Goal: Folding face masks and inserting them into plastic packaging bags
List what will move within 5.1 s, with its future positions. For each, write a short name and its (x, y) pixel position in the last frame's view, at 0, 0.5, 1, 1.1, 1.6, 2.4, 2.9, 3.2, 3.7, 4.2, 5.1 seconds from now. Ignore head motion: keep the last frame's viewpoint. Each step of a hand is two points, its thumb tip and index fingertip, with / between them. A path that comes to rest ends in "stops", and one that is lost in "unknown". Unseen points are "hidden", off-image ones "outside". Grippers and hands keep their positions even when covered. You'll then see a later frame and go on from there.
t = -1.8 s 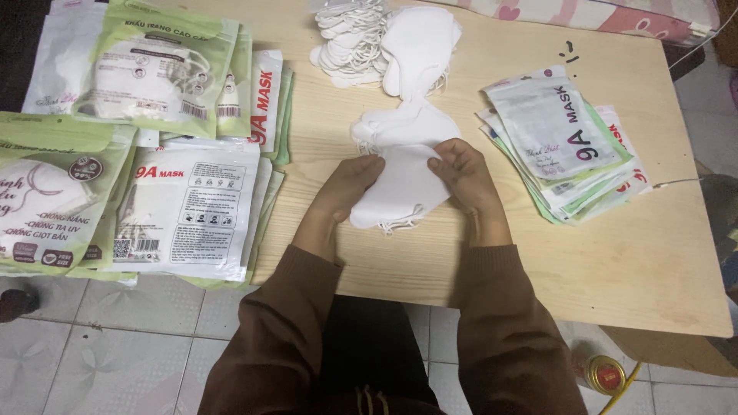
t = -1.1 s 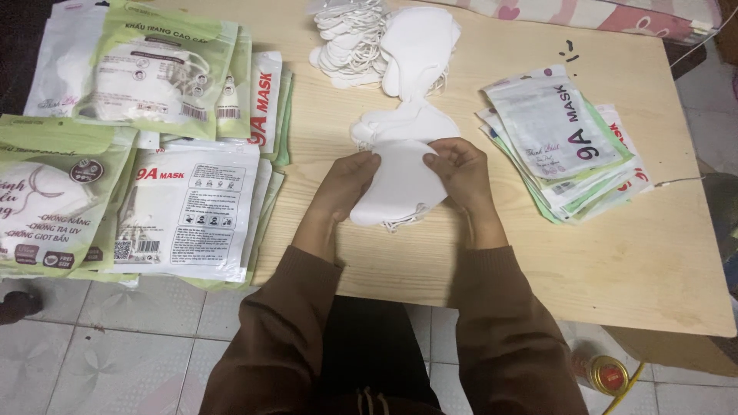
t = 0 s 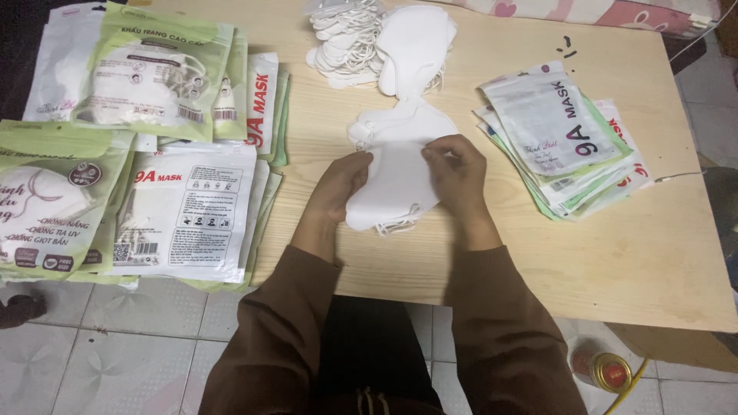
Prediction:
stack of white face masks: (392, 188) (397, 194) (388, 172) (381, 162) (362, 160) (384, 186) (388, 187) (393, 190) (394, 195) (384, 189) (383, 169)
single white face mask: hidden hidden hidden hidden hidden (463, 124) (415, 178) (410, 186) (398, 194) (422, 171) hidden
left hand: (372, 156)/(377, 163) (381, 162)/(392, 162) (355, 148)/(365, 138) (341, 142)/(353, 131) (332, 139)/(342, 128) (368, 158)/(375, 152) (368, 153)/(377, 150) (370, 155)/(381, 152) (377, 159)/(387, 159) (365, 153)/(374, 149) (349, 144)/(359, 133)
right hand: (425, 149)/(427, 144) (427, 156)/(429, 149) (441, 137)/(446, 133) (432, 140)/(454, 122) (412, 155)/(428, 134) (483, 121)/(491, 119) (437, 154)/(446, 129) (423, 165)/(425, 148) (414, 168)/(415, 152) (459, 138)/(457, 132) (419, 147)/(444, 117)

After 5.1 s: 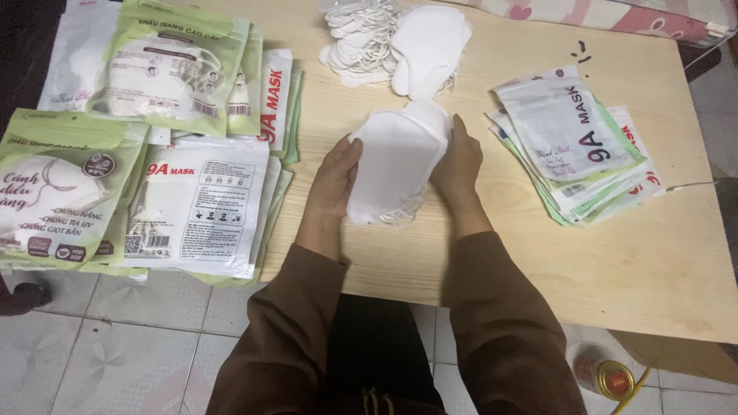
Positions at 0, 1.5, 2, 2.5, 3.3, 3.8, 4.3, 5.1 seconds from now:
stack of white face masks: (392, 168) (395, 170) (345, 143) (370, 149) (393, 174) (406, 200) (407, 204) (395, 171)
small pile of white face masks: (427, 115) (427, 115) (392, 132) (417, 172) (476, 154) stops
single white face mask: hidden hidden hidden hidden (499, 177) (420, 199) (413, 200) hidden
left hand: (358, 143)/(368, 132) (369, 146)/(374, 140) (326, 137)/(335, 123) (343, 132)/(351, 122) (374, 149)/(379, 143) (404, 171)/(408, 164) (409, 172)/(409, 166) (369, 143)/(376, 136)
right hand: (427, 147)/(454, 118) (440, 144)/(439, 144) (396, 140)/(439, 102) (431, 182)/(445, 141) (532, 149)/(541, 146) (430, 180)/(437, 168) (427, 168)/(431, 162) (481, 155)/(491, 143)

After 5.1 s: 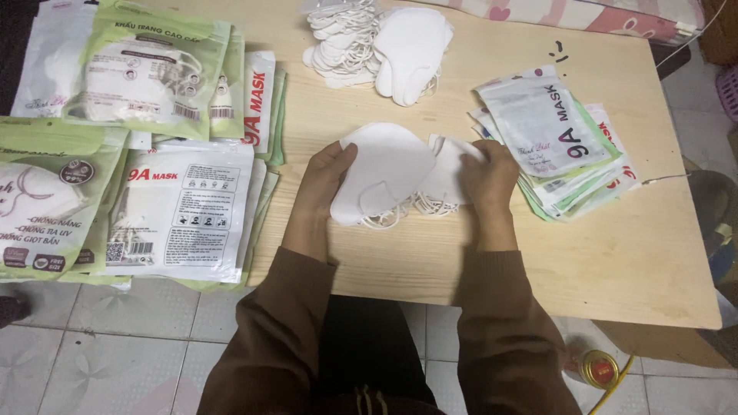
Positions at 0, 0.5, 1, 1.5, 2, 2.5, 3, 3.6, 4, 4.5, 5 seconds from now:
stack of white face masks: (381, 174) (379, 178) (379, 186) (393, 204) (377, 167) (379, 171) (382, 188) (394, 200) (382, 171) (380, 167) (383, 186)
single white face mask: hidden hidden (453, 185) (397, 200) hidden hidden hidden hidden hidden hidden hidden
single white face mask: hidden hidden hidden hidden hidden (454, 163) (420, 183) (397, 197) hidden hidden hidden
single white face mask: hidden hidden hidden hidden hidden hidden hidden hidden hidden (451, 165) (418, 187)
left hand: (353, 147)/(360, 139) (358, 151)/(365, 145) (366, 158)/(372, 153) (387, 175)/(390, 166) (348, 145)/(354, 137) (353, 145)/(358, 139) (372, 159)/(375, 154) (391, 174)/(391, 164) (359, 149)/(363, 141) (352, 145)/(357, 139) (370, 157)/(372, 151)
right hand: (465, 157)/(474, 145) (468, 146)/(468, 135) (485, 145)/(490, 140) (417, 166)/(421, 159) (456, 157)/(481, 142) (481, 145)/(488, 140) (449, 154)/(456, 150) (416, 170)/(420, 162) (468, 149)/(477, 146) (477, 147)/(487, 143) (444, 156)/(450, 150)

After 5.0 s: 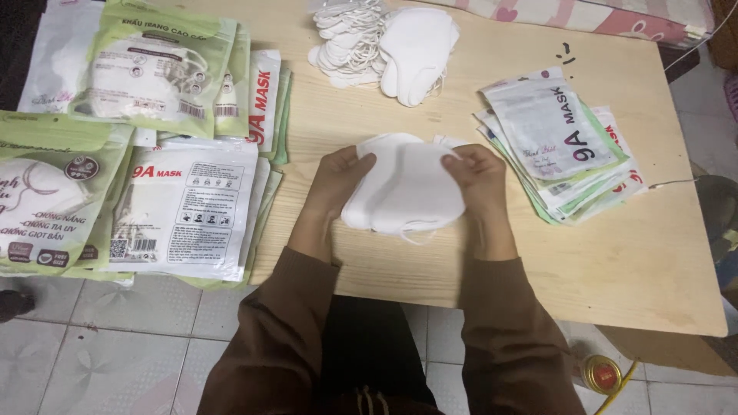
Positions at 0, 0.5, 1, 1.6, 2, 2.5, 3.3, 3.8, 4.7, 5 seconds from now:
stack of white face masks: (386, 186) (395, 197) (351, 143) (384, 174) (391, 186) (393, 176) (396, 185) (418, 143) (378, 191) (378, 188)
single white face mask: (421, 187) (399, 195) hidden hidden hidden hidden hidden hidden hidden hidden
left hand: (374, 157)/(375, 150) (392, 172)/(392, 161) (334, 128)/(344, 126) (359, 153)/(359, 151) (352, 134)/(363, 131) (356, 148)/(369, 155) (384, 171)/(386, 159) (365, 139)/(356, 119) (355, 138)/(379, 150) (353, 140)/(378, 156)
right hand: (448, 156)/(454, 151) (422, 166)/(428, 158) (442, 203)/(451, 158) (433, 171)/(453, 126) (405, 193)/(407, 169) (403, 193)/(405, 178) (454, 149)/(458, 131) (427, 163)/(442, 149) (392, 196)/(386, 178) (401, 182)/(390, 168)

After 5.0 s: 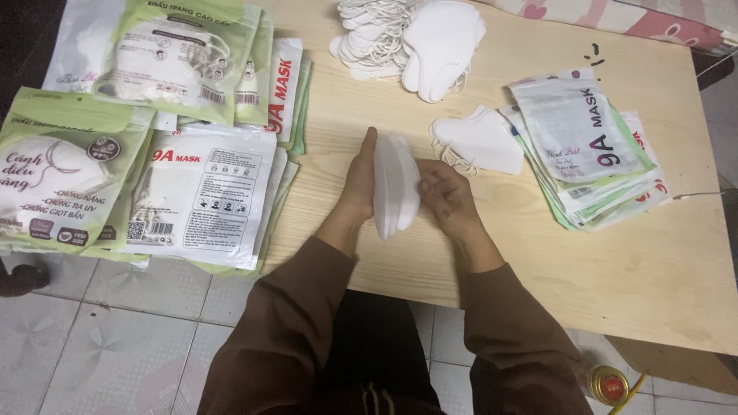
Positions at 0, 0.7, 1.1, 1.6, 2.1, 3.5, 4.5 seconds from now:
right hand: (420, 180)/(409, 165) (416, 183)/(406, 171) (412, 185)/(412, 160) (399, 199)/(403, 168) (407, 188)/(400, 166) stops

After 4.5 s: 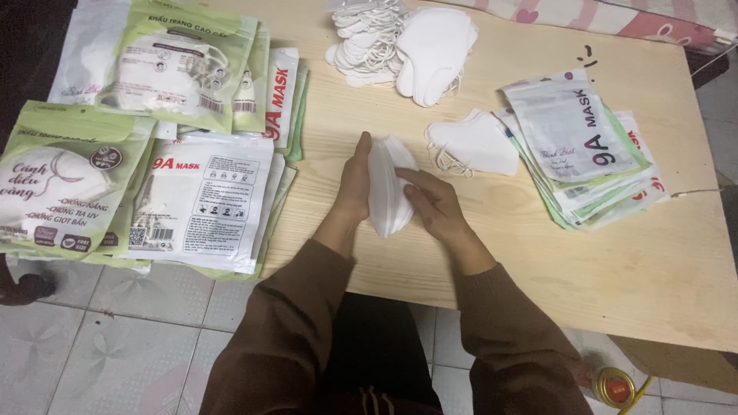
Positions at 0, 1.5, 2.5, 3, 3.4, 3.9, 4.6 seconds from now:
stack of white face masks: (391, 187) (392, 185) (391, 184) (395, 177) (426, 145) (408, 151) (415, 154)
left hand: (367, 140)/(387, 151) (366, 138)/(386, 149) (362, 134)/(369, 143) (370, 129)/(374, 144) (403, 153)/(407, 165) (403, 172)/(396, 144) (404, 156)/(389, 137)
right hand: (404, 189)/(395, 168) (393, 201)/(390, 174) (397, 197)/(394, 172) (408, 185)/(411, 156) (445, 158)/(457, 142) (422, 181)/(432, 153) (422, 170)/(426, 151)

